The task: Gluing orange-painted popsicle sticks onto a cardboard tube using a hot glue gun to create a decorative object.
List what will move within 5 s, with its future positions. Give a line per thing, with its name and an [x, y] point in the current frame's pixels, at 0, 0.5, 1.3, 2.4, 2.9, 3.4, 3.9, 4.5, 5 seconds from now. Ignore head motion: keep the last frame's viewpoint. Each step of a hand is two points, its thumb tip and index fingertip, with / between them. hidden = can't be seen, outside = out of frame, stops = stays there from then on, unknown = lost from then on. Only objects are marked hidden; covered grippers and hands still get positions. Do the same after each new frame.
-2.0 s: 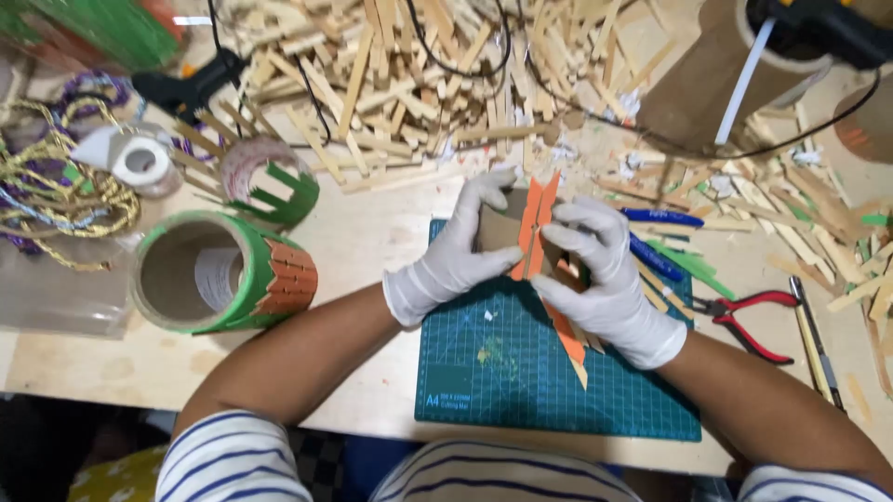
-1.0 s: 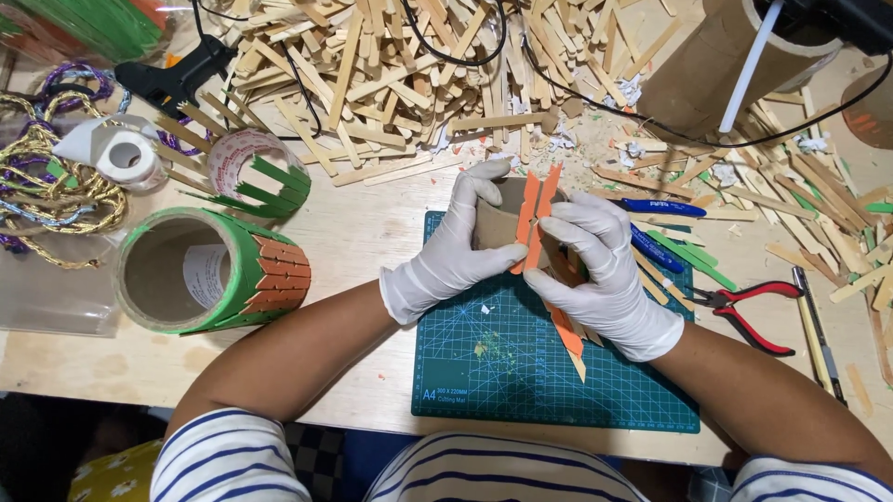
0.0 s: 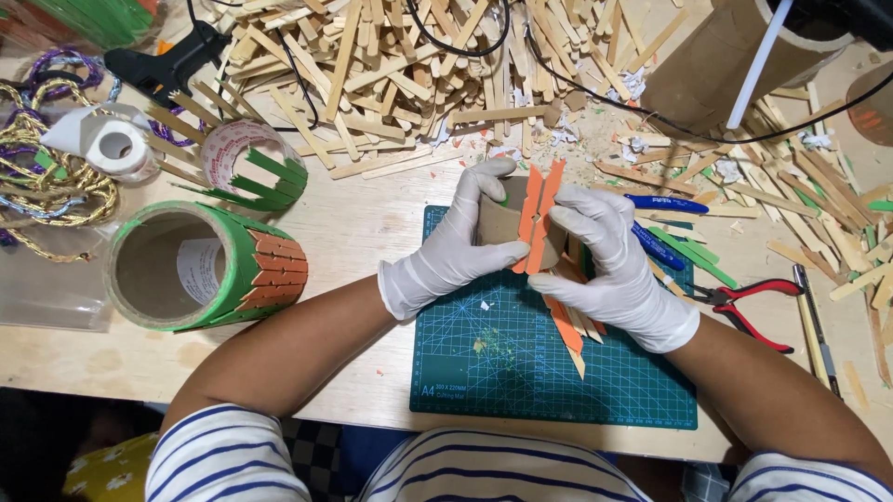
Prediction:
black hot glue gun: [841, 13] [841, 13] [841, 13] [841, 13] [841, 13] [841, 13] outside outside [734, 105]
left hand: [530, 246]/[499, 199] [530, 246]/[502, 202] [531, 244]/[500, 202] [519, 226]/[502, 231] [520, 221]/[505, 232] [531, 256]/[522, 206] [532, 251]/[517, 207] [518, 243]/[507, 197] [519, 243]/[506, 195]
right hand: [525, 282]/[553, 209] [526, 280]/[547, 210] [523, 282]/[550, 209] [513, 271]/[541, 212] [516, 270]/[541, 212] [522, 265]/[552, 200] [524, 273]/[555, 194] [845, 15]/outside unknown

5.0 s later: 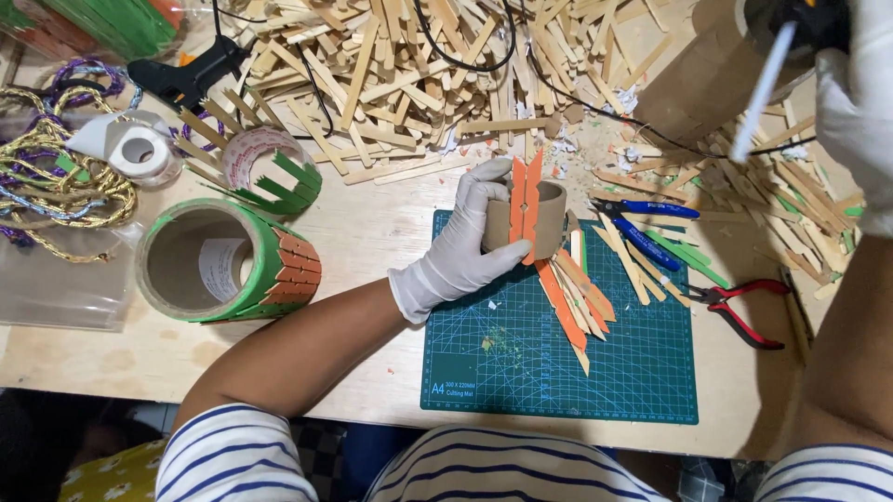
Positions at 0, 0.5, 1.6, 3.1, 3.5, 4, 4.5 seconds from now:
black hot glue gun: [718, 121] [640, 224] [620, 251] [615, 261] stops

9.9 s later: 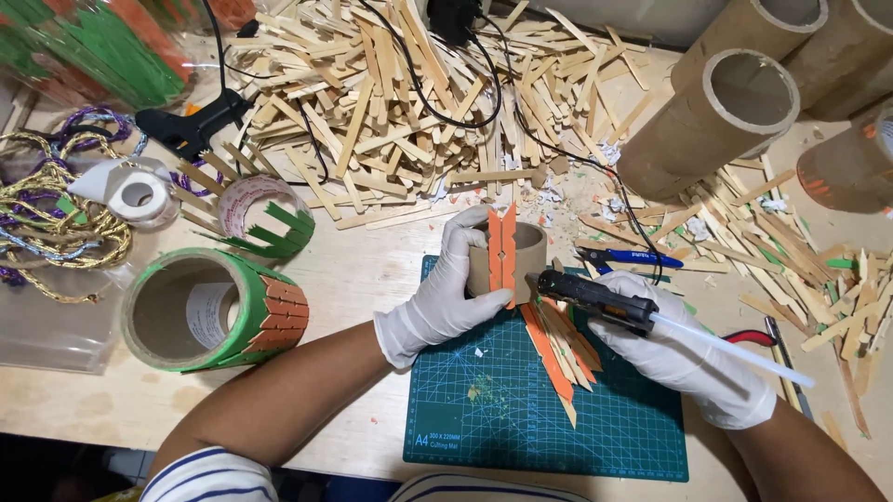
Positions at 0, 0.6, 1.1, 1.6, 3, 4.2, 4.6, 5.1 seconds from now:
black hot glue gun: [599, 300] [595, 302] [592, 303] [591, 300] [591, 306] [784, 81] [763, 113] [750, 129]
left hand: [509, 293]/[488, 250] [497, 277]/[490, 253] [502, 281]/[489, 254] [503, 282]/[489, 254] [504, 281]/[489, 253] [507, 290]/[489, 246] stops
right hand: [598, 320]/[598, 312] [602, 322]/[597, 314] [599, 319]/[596, 315] [596, 321]/[596, 316] [598, 327]/[597, 319] [768, 91]/[793, 116] [799, 105]/[801, 120] [566, 381]/[543, 377]

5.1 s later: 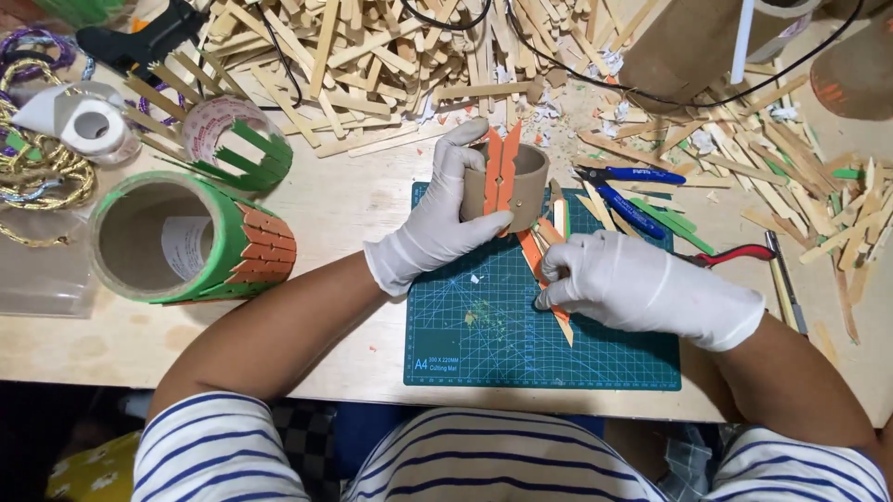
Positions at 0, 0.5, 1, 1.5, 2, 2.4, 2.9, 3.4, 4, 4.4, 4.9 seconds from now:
short cardboard tube with orange sticks: [505, 187] [505, 186] [510, 187] [506, 193] [511, 196] [511, 198] [510, 204] [511, 200] [509, 196] [503, 183] [502, 184]
notched orange popsicle stick: [541, 278] [544, 250] [561, 217] [549, 184] [550, 183] [542, 190] [538, 195] [539, 193] [536, 191] [522, 172] [522, 177]
left hand: [512, 215]/[485, 171] [515, 214]/[486, 171] [518, 221]/[490, 178] [511, 221]/[495, 179] [514, 223]/[499, 182] [514, 222]/[498, 182] [515, 225]/[500, 183] [514, 228]/[498, 181] [513, 224]/[498, 177] [502, 212]/[486, 167] [508, 211]/[484, 166]
right hand: [567, 304]/[544, 301] [553, 295]/[549, 295] [573, 205]/[584, 168] [556, 169]/[566, 128] [557, 163]/[566, 117] [549, 169]/[554, 128] [545, 173]/[549, 131] [545, 177]/[547, 137] [545, 180]/[553, 127] [512, 243]/[534, 158] [503, 238]/[520, 178]

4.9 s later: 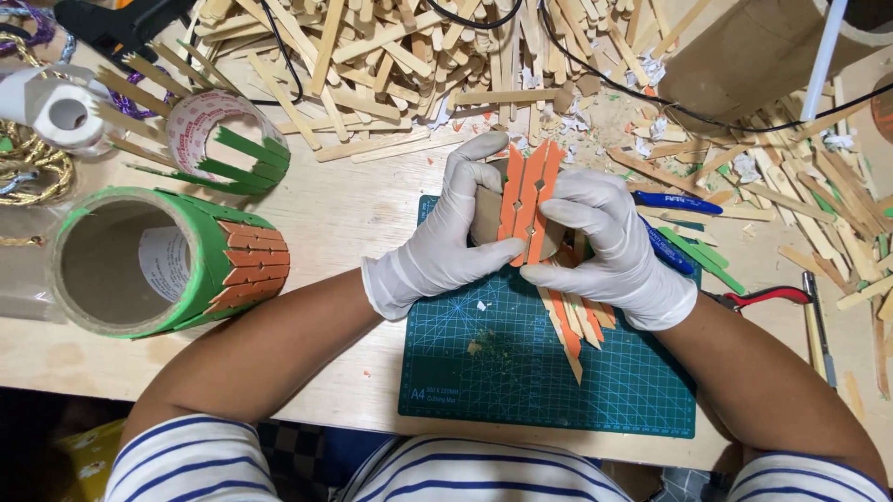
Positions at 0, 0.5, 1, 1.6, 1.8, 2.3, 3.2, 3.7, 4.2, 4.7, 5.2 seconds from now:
left hand: [526, 243]/[502, 191] [527, 244]/[502, 192] [530, 243]/[503, 192] [527, 246]/[501, 193] [528, 247]/[501, 190] [527, 249]/[496, 197] [531, 257]/[497, 197] stops

